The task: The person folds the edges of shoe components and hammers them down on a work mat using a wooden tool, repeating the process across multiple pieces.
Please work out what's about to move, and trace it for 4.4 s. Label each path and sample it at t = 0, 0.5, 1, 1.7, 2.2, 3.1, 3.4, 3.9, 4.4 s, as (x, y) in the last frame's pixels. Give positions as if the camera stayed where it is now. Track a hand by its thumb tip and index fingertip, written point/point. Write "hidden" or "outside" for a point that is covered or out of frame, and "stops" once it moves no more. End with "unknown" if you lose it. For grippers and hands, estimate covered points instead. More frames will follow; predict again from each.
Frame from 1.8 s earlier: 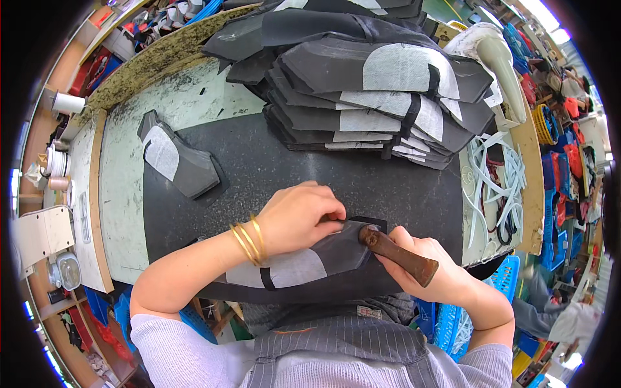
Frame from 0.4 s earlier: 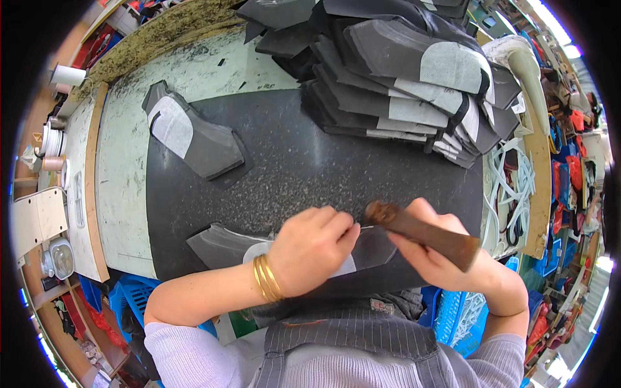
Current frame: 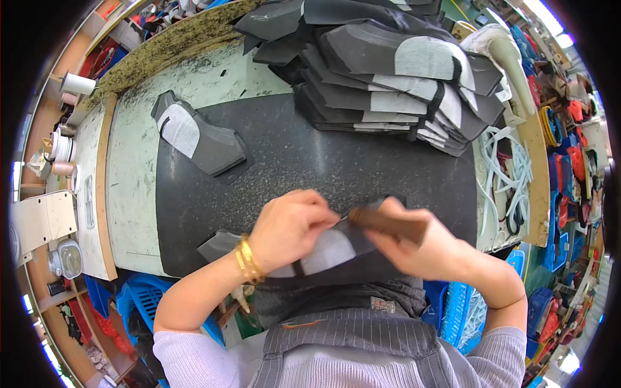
brown hammer: (386, 224) (400, 228) (388, 238) (360, 247) (339, 247) (298, 254) (301, 238) (286, 211) (359, 171)
dark shoe piece with white patch: (320, 253) (349, 247) (341, 253) (329, 261) (318, 266) (299, 272) (302, 269) (310, 262) (357, 251)
left hand: (332, 224)/(339, 217) (339, 228)/(342, 221) (322, 240)/(336, 231) (295, 249)/(307, 239) (276, 257)/(285, 243) (252, 258)/(252, 246) (253, 255)/(247, 238) (252, 259)/(248, 246) (336, 280)/(342, 250)
right hand: (377, 238)/(373, 221) (399, 237)/(388, 209) (385, 245)/(372, 218) (359, 258)/(350, 234) (340, 262)/(315, 234) (299, 263)/(267, 241) (291, 257)/(287, 241) (273, 236)/(258, 221) (339, 196)/(332, 178)

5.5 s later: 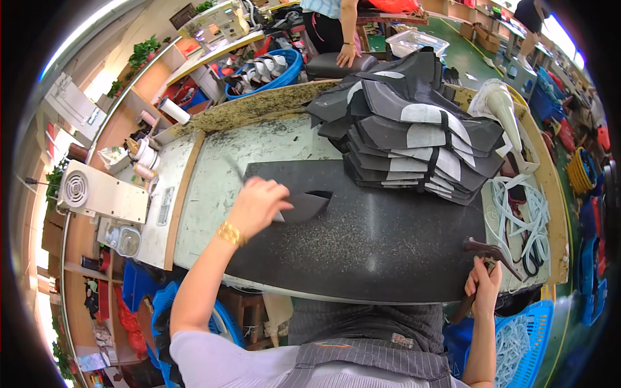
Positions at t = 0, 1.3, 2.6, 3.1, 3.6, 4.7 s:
brown hammer: (487, 256) (434, 263) (392, 284) (421, 256) (403, 264) (374, 258)
dark shoe piece with white patch: (289, 206) (357, 285) (347, 289) (368, 273) (362, 276) (338, 280)
left hand: (289, 210)/(285, 198) (380, 265)/(386, 259) (352, 273)/(362, 268) (360, 266)/(368, 260) (347, 272)/(360, 266) (317, 282)/(326, 273)
right hand: (479, 257)/(481, 258) (413, 276)/(406, 259) (394, 285)/(384, 270) (403, 267)/(396, 246) (394, 272)/(387, 251) (358, 279)/(346, 255)

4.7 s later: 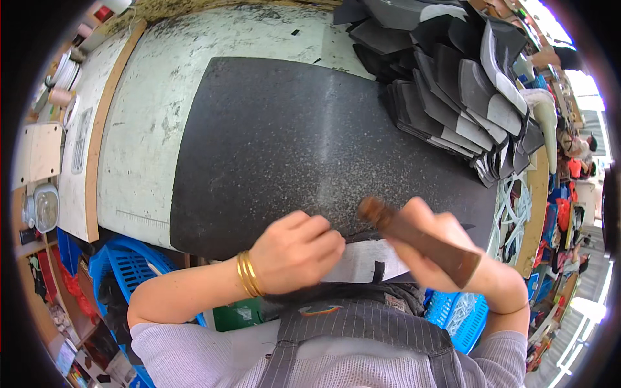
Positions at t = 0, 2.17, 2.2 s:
brown hammer: (417, 240) (330, 236) (341, 226)
dark shoe piece with white patch: (367, 262) (321, 263) (330, 258)
left hand: (322, 252)/(338, 242) (300, 262)/(295, 251) (304, 259)/(300, 247)
right hand: (388, 260)/(381, 229) (336, 244)/(334, 227) (339, 235)/(338, 220)

